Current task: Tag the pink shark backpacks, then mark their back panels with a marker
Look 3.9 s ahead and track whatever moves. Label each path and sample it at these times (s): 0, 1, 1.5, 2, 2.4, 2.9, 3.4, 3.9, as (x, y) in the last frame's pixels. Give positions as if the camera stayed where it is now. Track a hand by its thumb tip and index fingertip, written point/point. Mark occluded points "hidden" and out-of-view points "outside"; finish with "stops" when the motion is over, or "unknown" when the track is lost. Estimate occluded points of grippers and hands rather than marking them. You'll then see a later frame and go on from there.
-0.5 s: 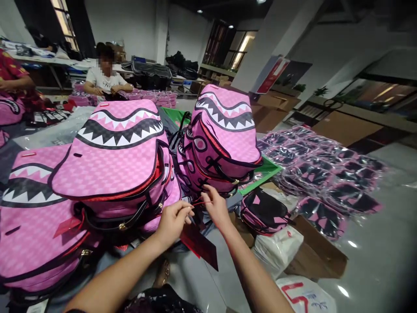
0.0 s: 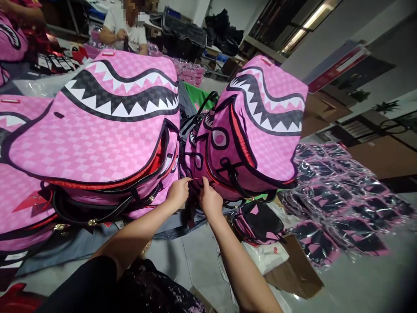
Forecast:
dark red hang tag with string: (193, 198) (193, 207) (196, 206) (198, 206) (197, 206) (197, 209) (195, 210) (196, 212)
left hand: (186, 185)/(191, 181) (199, 184)/(203, 188) (195, 205)/(204, 188) (200, 194)/(203, 195) (204, 191)/(204, 187) (203, 192)/(205, 193) (198, 192)/(200, 192) (199, 193)/(200, 196)
right hand: (205, 190)/(206, 180) (207, 191)/(205, 195) (213, 190)/(209, 195) (210, 193)/(207, 194) (210, 187)/(209, 191) (207, 188)/(206, 191) (204, 190)/(204, 193) (204, 189)/(204, 193)

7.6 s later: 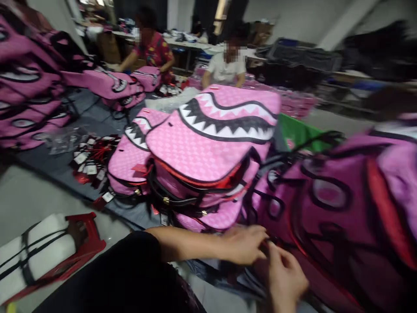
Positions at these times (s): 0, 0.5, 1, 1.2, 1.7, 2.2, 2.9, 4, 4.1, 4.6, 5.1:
dark red hang tag with string: hidden hidden hidden hidden hidden (118, 172) hidden (280, 246) (266, 247) (287, 253) (299, 254)
bundle of red hang tags: (93, 159) (93, 159) (92, 151) (86, 146) (82, 137) (72, 112) hidden hidden hidden hidden hidden
left hand: (265, 260)/(266, 242) (95, 161)/(92, 163) (105, 143)/(104, 143) (100, 142)/(100, 144) unknown

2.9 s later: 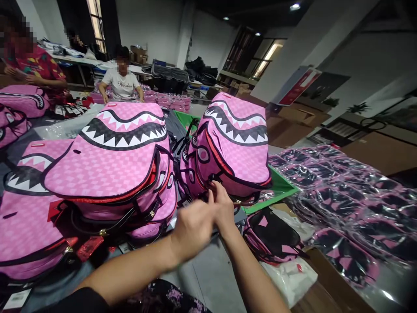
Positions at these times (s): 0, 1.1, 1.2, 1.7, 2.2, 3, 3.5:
dark red hang tag with string: hidden (199, 201) (193, 207) (201, 203) (204, 200) (205, 198) (207, 199)
left hand: (205, 212)/(215, 207) (196, 198)/(202, 178) (193, 191)/(200, 178) (200, 196)/(201, 187) (204, 188)/(210, 187) (207, 185)/(207, 185) (209, 185)/(211, 187)
right hand: (213, 191)/(212, 182) (216, 187)/(219, 192) (214, 186)/(220, 191) (214, 184)/(218, 188) (209, 185)/(213, 189) (210, 180)/(213, 185) (211, 179)/(214, 182)

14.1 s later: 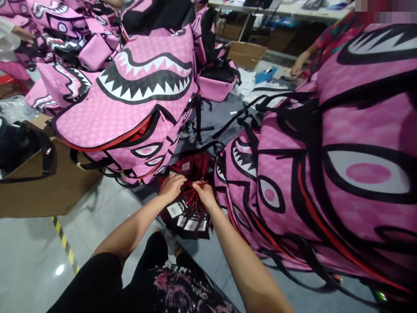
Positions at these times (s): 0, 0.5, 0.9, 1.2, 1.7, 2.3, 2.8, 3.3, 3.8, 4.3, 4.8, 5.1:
bundle of red hang tags: (188, 198) (189, 193) (193, 196) (197, 198) (196, 195) (207, 196) stops
dark red hang tag with string: hidden hidden hidden hidden hidden (201, 239) (204, 244) (210, 249) (223, 256) (232, 263) (235, 267) (235, 267)
left hand: (182, 182)/(187, 181) (195, 184)/(194, 184) (197, 186)/(198, 184) (200, 184)/(197, 184) (193, 181)/(191, 182) (221, 226)/(224, 231) (229, 235)/(230, 238) (235, 244)/(236, 244) (233, 248)/(236, 250) (243, 256)/(243, 257) (237, 250)/(238, 253) (236, 251)/(237, 254)
right hand: (193, 183)/(193, 184) (196, 183)/(196, 183) (198, 184)/(200, 185) (199, 183)/(200, 183) (200, 179)/(200, 181) (237, 240)/(236, 231) (247, 251)/(243, 243) (246, 255)/(241, 253) (246, 262)/(244, 260) (244, 248)/(244, 251) (242, 244)/(241, 249) (242, 244)/(240, 250)

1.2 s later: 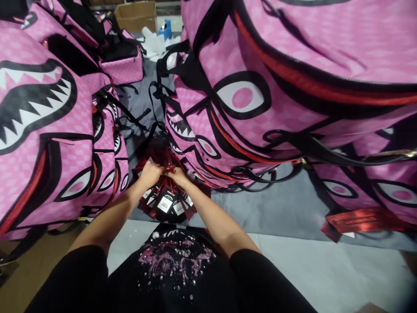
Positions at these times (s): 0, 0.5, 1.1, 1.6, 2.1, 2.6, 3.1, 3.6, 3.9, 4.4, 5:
dark red hang tag with string: hidden hidden (188, 217) (196, 215) (201, 216) (211, 213) (220, 213) (223, 214) (223, 214) (221, 217) (217, 222)
left hand: (163, 173)/(162, 174) (154, 175)/(155, 177) (194, 197)/(199, 198) (207, 195)/(210, 196) (215, 198)/(216, 197) (214, 202)/(217, 202) (223, 202)/(224, 203) (218, 201)/(220, 202) (218, 202)/(220, 204) (219, 204)/(218, 205) (220, 205)/(217, 205)
right hand: (162, 173)/(164, 171) (162, 168)/(163, 169) (213, 195)/(210, 188) (225, 196)/(220, 192) (226, 199)/(222, 200) (226, 205)/(225, 205) (222, 195)/(223, 197) (219, 194)/(221, 198) (219, 195)/(220, 199) (218, 199)/(220, 201) (218, 199)/(219, 201)

